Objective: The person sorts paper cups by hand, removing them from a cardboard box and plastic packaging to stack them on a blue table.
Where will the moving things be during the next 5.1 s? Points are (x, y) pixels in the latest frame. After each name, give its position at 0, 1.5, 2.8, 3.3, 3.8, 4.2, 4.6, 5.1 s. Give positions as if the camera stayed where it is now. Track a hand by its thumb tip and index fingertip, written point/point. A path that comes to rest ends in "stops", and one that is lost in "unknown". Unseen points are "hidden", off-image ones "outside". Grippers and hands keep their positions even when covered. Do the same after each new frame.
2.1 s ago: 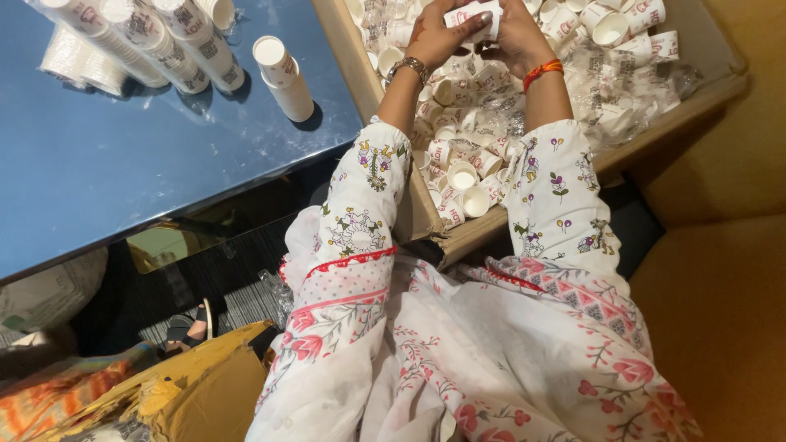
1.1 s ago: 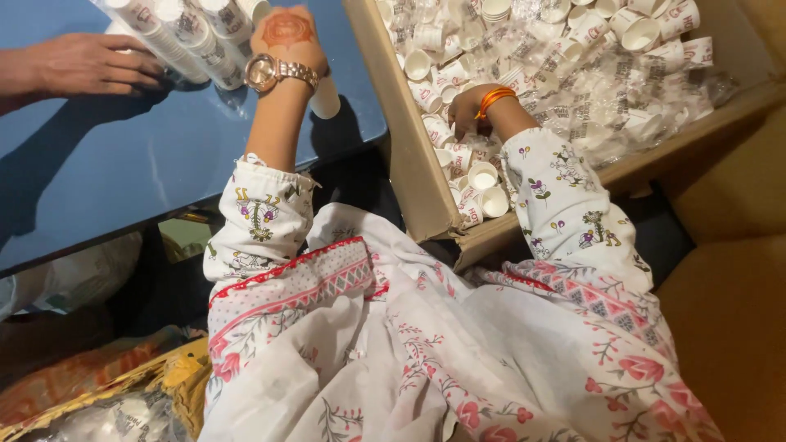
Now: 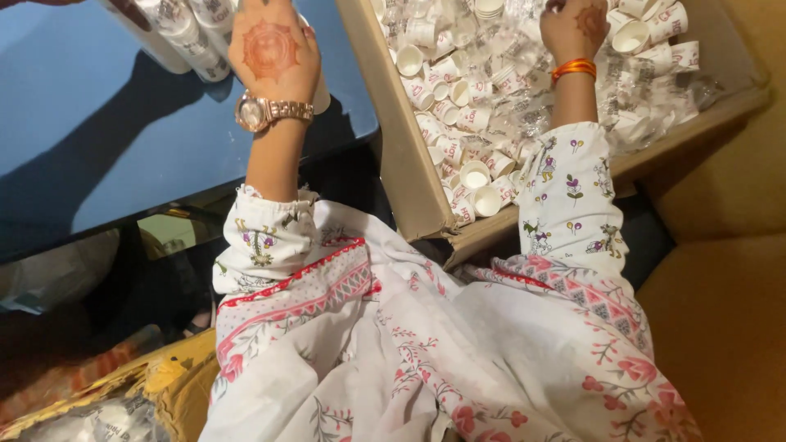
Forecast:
clear printed plastic sleeve: hidden (413, 46) (444, 90) (337, 111) (233, 47) (245, 32) (220, 28) (213, 32)
left hand: (301, 14)/outside (379, 45)/(389, 33) (409, 52)/(426, 47) (320, 67)/(339, 66) (298, 38)/(310, 38) (323, 40)/(311, 28) (314, 47)/(314, 47) (284, 17)/outside
right hand: (545, 11)/(551, 8) (469, 47)/(466, 58) (447, 34)/outside outside outside outside/(319, 7) (325, 8)/(317, 2) (308, 19)/outside

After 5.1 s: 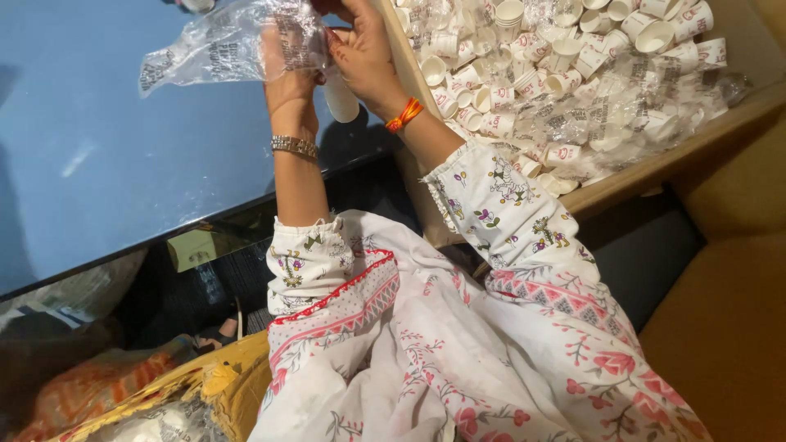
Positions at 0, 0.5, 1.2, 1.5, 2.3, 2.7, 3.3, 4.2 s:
stack of white paper cups: (340, 92) (340, 92) (340, 92) (338, 59) (362, 143) (350, 126) (313, 132) (335, 123)
clear printed plastic sleeve: (233, 49) (291, 23) (329, 49) (342, 51) (362, 135) (351, 117) (308, 117) (337, 122)
left hand: (299, 32)/(280, 12) (284, 30)/(300, 40) (323, 83)/(321, 91) (317, 72)/(321, 87) (307, 61)/(306, 70) (325, 73)/(317, 82) (260, 65)/(244, 79) (350, 118)/(336, 80)
right hand: (323, 32)/outside (349, 17)/(340, 3) (360, 90)/(359, 72) (358, 85)/(365, 78) (325, 70)/(323, 50) (323, 42)/(329, 33) (294, 98)/(304, 74) (317, 50)/(312, 70)

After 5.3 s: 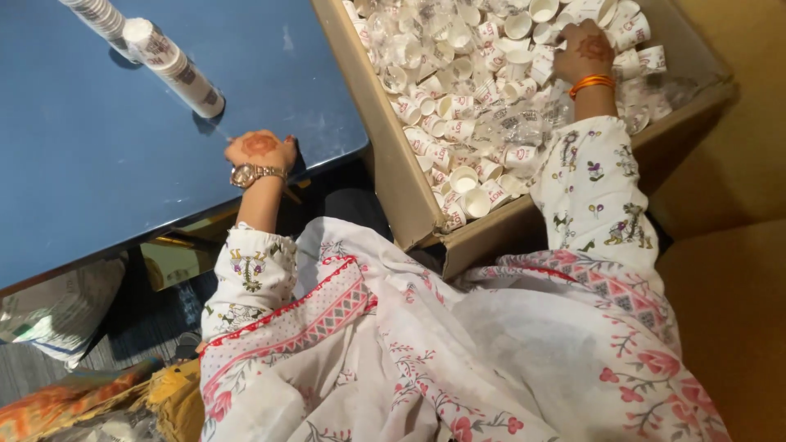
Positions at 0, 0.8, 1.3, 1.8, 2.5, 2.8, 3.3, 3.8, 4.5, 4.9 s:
stack of white paper cups: hidden hidden (472, 49) (482, 70) (501, 58) (507, 55) (511, 65) (501, 56) (500, 50) (522, 41)
left hand: (287, 130)/(251, 130) (466, 78)/(470, 46) (467, 62)/(468, 46) (491, 86)/(478, 57) (502, 74)/(494, 32) (502, 72)/(512, 4) (525, 83)/(513, 49) (510, 62)/(496, 26) (499, 74)/(494, 34) (521, 62)/(500, 11)
right hand: (563, 50)/(564, 40) (493, 89)/(500, 82) (471, 57)/(475, 50) (523, 48)/(521, 40) (535, 53)/(544, 28) (506, 41)/(500, 29) (534, 11)/(527, 1) (591, 2)/outside (541, 33)/(542, 1) (542, 26)/outside

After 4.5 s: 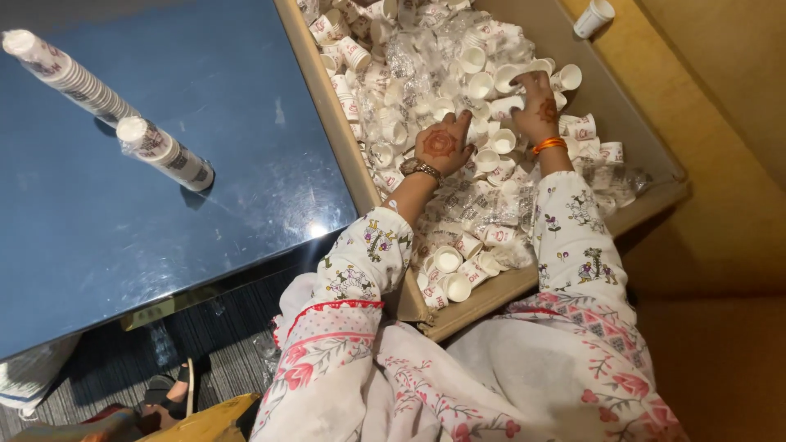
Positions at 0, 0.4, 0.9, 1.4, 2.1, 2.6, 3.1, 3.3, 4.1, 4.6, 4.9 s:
stack of white paper cups: (474, 128) (495, 128) (485, 132) (455, 111) (491, 130) (490, 146) (482, 119) (465, 125) (456, 118) (468, 110) (472, 107)
handful of white paper cups: hidden hidden hidden hidden hidden hidden hidden hidden hidden (528, 83) (514, 93)
left hand: (473, 150)/(468, 113) (494, 144)/(474, 96) (500, 149)/(488, 103) (475, 118)/(448, 92) (489, 149)/(486, 105) (485, 166)/(502, 124) (487, 125)/(474, 115) (476, 110)/(462, 99) (461, 93)/(455, 88) (481, 115)/(470, 93) (481, 119)/(469, 96)
right hand: (513, 110)/(514, 83) (512, 117)/(517, 89) (502, 106)/(498, 94) (489, 139)/(503, 117) (504, 130)/(496, 127) (493, 152)/(485, 148) (498, 89)/(486, 95) (500, 79)/(469, 85) (483, 141)/(475, 122) (542, 76)/(517, 73) (513, 90)/(510, 78)

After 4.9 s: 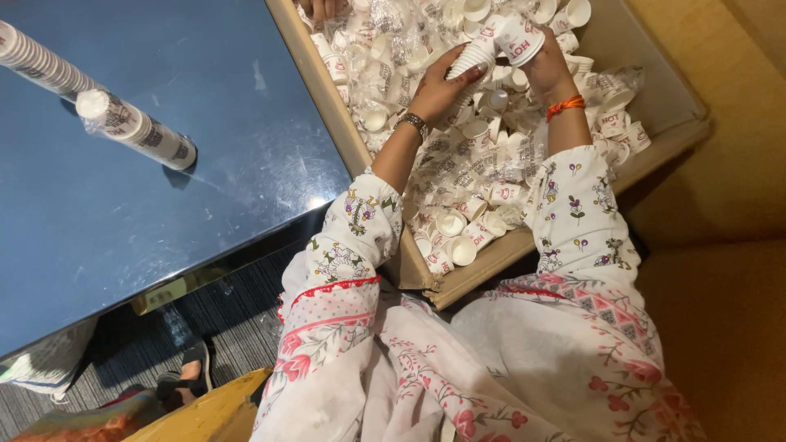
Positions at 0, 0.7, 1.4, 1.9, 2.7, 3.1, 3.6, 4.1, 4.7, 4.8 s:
stack of white paper cups: (470, 60) (467, 61) (482, 66) (485, 66) (468, 54) (467, 53) (469, 52) (475, 61) (480, 75) (480, 77)
left hand: (481, 72)/(466, 48) (481, 69)/(466, 43) (488, 82)/(478, 50) (489, 84)/(475, 50) (480, 65)/(461, 29) (478, 64)/(458, 31) (481, 65)/(460, 29) (483, 75)/(465, 44) (486, 95)/(467, 60) (487, 97)/(467, 63)
right hand: (515, 36)/(511, 22) (517, 33)/(521, 20) (516, 42)/(518, 18) (516, 39)/(529, 15) (496, 70)/(499, 59) (496, 89)/(508, 60) (486, 99)/(483, 84) (546, 22)/outside (507, 46)/(501, 32) (504, 44)/(503, 26)

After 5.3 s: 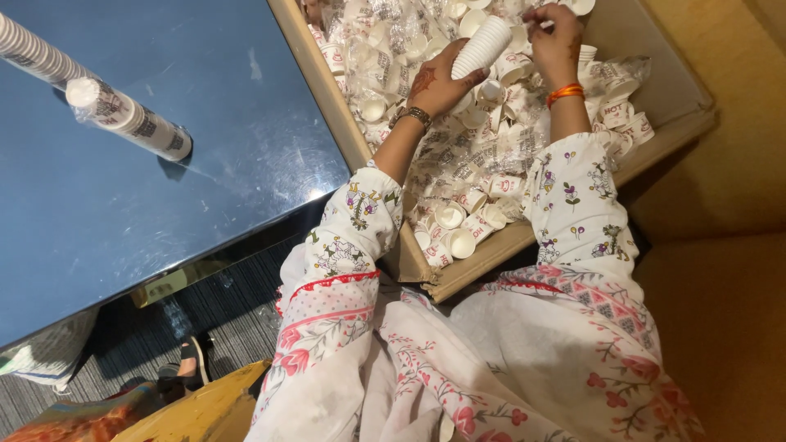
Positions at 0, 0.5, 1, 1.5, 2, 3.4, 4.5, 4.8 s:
stack of white paper cups: (480, 50) (478, 41) (479, 44) (479, 49) (479, 47) (462, 30) (282, 124) (286, 124)
clear printed plastic sleeve: hidden hidden hidden hidden hidden hidden (413, 74) (408, 32)
left hand: (490, 74)/(471, 43) (485, 63)/(462, 34) (487, 68)/(466, 37) (486, 73)/(466, 42) (485, 70)/(466, 40) (480, 54)/(460, 18) (310, 144)/(277, 125) (319, 147)/(259, 111)
right hand: (528, 18)/(524, 16) (503, 80)/(498, 60) (534, 32)/(537, 20) (496, 79)/(493, 56) (524, 30)/(522, 20) (486, 47)/(475, 56) (433, 104)/(421, 84) (435, 64)/(416, 57)

